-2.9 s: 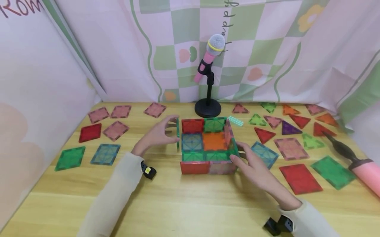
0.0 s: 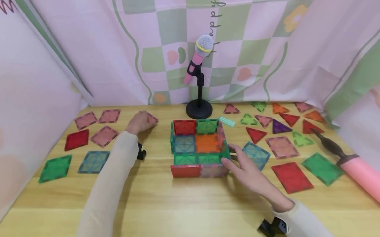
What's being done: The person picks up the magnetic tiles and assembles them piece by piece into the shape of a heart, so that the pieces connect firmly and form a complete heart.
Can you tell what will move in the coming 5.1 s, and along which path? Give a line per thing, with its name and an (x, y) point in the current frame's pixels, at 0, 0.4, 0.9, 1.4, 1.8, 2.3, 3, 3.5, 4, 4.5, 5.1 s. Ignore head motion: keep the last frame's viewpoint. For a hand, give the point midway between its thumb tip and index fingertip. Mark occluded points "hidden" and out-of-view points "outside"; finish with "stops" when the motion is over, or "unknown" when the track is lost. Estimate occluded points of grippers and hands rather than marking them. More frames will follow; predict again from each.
pink square magnetic tile: (150, 119) (155, 128) (158, 143) (171, 154) stops
blue square magnetic tile: (256, 155) (256, 155) (256, 155) (256, 155) (256, 155) (256, 155) (251, 154) (247, 159) (235, 128) (205, 127) (208, 127)
left hand: (163, 124) (165, 128) (167, 138) (178, 152) (181, 152) (181, 151) (179, 148) stops

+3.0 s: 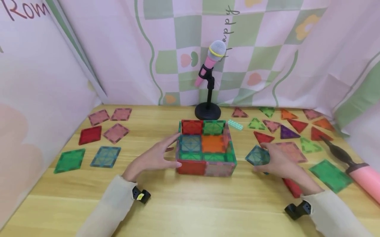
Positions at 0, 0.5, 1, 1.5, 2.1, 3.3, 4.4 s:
blue square magnetic tile: (259, 157) (255, 162) (244, 130) (215, 129) stops
blue square magnetic tile: (106, 157) (106, 157) (106, 157) (106, 157) (106, 157) (108, 156) (157, 133)
left hand: (189, 148) (189, 148) (188, 147) (188, 148) (188, 148) (121, 157) (169, 133)
right hand: (264, 156) (261, 160) (250, 130) (221, 127) (229, 128) stops

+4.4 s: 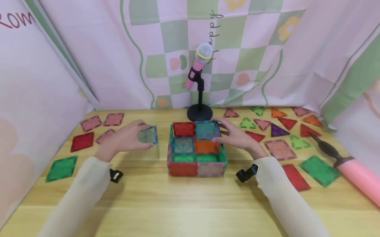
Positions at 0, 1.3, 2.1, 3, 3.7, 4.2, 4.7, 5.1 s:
blue square magnetic tile: (148, 136) (185, 130) stops
pink square magnetic tile: (106, 136) (106, 136) (111, 137) (125, 142) (160, 141) (187, 151) hidden hidden
left hand: (160, 136) (194, 129) (125, 130) (136, 140) (172, 142) (198, 150) (196, 152) (195, 157)

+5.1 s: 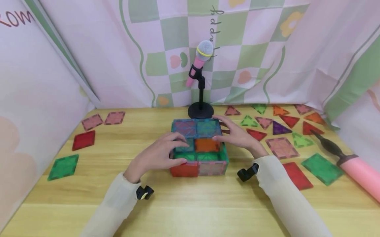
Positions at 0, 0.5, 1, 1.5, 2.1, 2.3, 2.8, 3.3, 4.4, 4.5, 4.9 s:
left hand: (196, 155) (199, 165) (199, 165) (199, 166) (199, 163) (195, 162) (191, 161) (190, 164) stops
right hand: (221, 126) (220, 126) (221, 126) (221, 126) (220, 126) (220, 126) (219, 129) (196, 163) (194, 159) (190, 159) (198, 160)

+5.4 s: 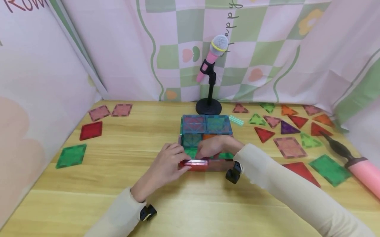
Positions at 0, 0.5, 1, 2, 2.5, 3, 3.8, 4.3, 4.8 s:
red square magnetic tile: (195, 167) (195, 168) (195, 166) (196, 166) (195, 166) (195, 167) (196, 169) (194, 166) (191, 155)
left hand: (199, 164) (199, 166) (199, 162) (198, 162) (198, 161) (197, 163) (195, 164) (194, 163) (192, 147)
right hand: (207, 160) (202, 161) (205, 163) (205, 161) (203, 159) (199, 156) (201, 160) (202, 159) (207, 143)

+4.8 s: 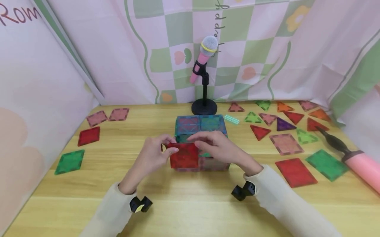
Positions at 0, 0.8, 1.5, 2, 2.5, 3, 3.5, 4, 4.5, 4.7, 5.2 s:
red square magnetic tile: (184, 155) (187, 146) stops
red square magnetic tile: (296, 172) (296, 172) (296, 172) (294, 171) (294, 173) (284, 176) (266, 171) (234, 143) (214, 145) stops
left hand: (185, 148) (194, 147) (192, 148) (191, 149) (191, 149) (187, 147) (187, 147) unknown
right hand: (199, 143) (205, 139) (220, 140) (295, 169) (299, 175) (287, 179) (270, 171) (238, 144) (217, 144) (217, 144) (227, 142)

